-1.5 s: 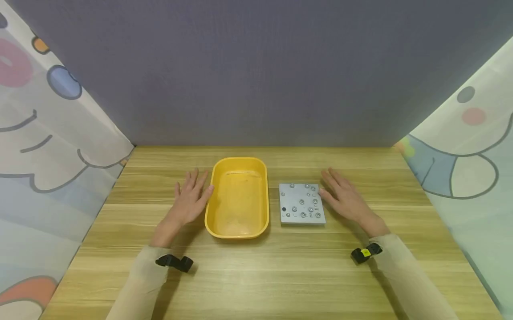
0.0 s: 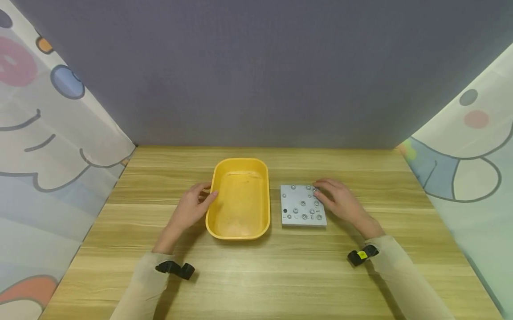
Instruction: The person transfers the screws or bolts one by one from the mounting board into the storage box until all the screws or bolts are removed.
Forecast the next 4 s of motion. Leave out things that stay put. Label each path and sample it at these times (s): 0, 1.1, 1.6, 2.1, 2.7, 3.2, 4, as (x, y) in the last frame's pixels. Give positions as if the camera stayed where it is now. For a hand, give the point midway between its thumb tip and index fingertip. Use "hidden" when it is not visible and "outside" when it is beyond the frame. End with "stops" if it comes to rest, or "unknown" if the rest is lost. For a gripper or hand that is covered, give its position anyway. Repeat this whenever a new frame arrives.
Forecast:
short silver bolt: (314, 190) (314, 191) (314, 190) (314, 190) (315, 190) (314, 186) (306, 179)
right hand: (316, 191) (315, 193) (315, 194) (315, 192) (317, 189) (317, 186) (308, 179)

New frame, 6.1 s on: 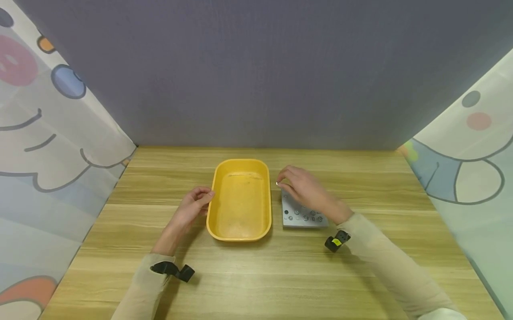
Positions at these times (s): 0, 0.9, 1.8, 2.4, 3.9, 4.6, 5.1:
short silver bolt: (277, 184) (266, 190) (254, 195) (249, 198) hidden hidden hidden
right hand: (278, 185) (264, 191) (252, 196) (247, 201) (241, 210) (238, 219) (248, 212)

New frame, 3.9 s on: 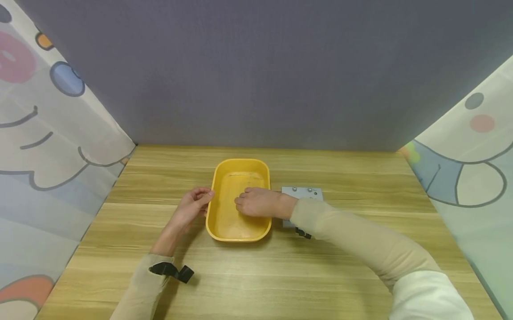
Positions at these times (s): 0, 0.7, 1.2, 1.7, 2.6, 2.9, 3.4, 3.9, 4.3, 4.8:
right hand: (241, 211) (237, 219) (248, 213) (257, 208) (271, 203) (275, 203) (281, 199) stops

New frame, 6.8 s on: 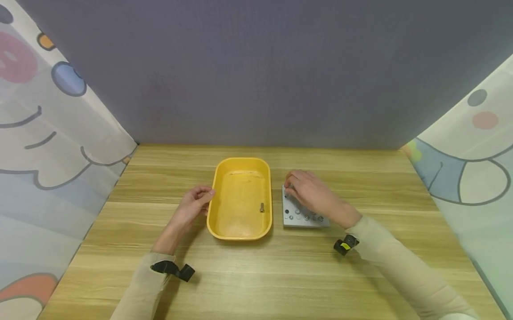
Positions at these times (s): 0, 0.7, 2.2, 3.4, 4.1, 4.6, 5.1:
thin silver bolt: (286, 192) (283, 186) (265, 182) hidden hidden (257, 209) (257, 209)
right hand: (285, 191) (281, 184) (265, 182) (255, 203) (253, 205) (256, 200) (257, 196)

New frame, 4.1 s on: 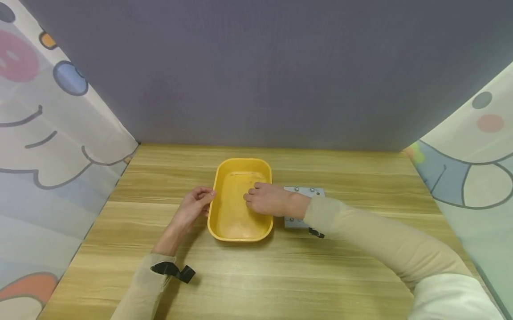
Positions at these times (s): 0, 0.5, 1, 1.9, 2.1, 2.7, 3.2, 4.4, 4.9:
right hand: (254, 206) (257, 202) (258, 197) (270, 195) (274, 197) (281, 206) (283, 210) (288, 217) (288, 218)

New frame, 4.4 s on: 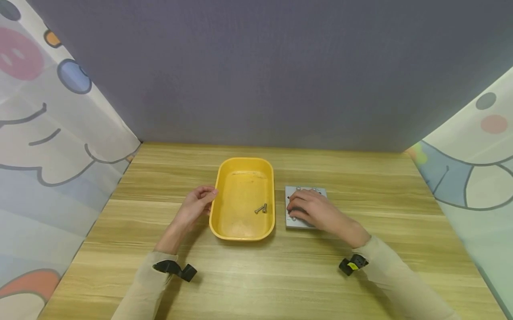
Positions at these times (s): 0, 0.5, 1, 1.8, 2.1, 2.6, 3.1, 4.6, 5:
black bolt: (289, 212) (289, 212) (289, 212) (289, 211) (290, 211) (289, 210) (287, 208) (277, 196) (273, 193)
right hand: (289, 216) (289, 217) (289, 217) (289, 215) (290, 214) (289, 213) (287, 210) (276, 198) (273, 195)

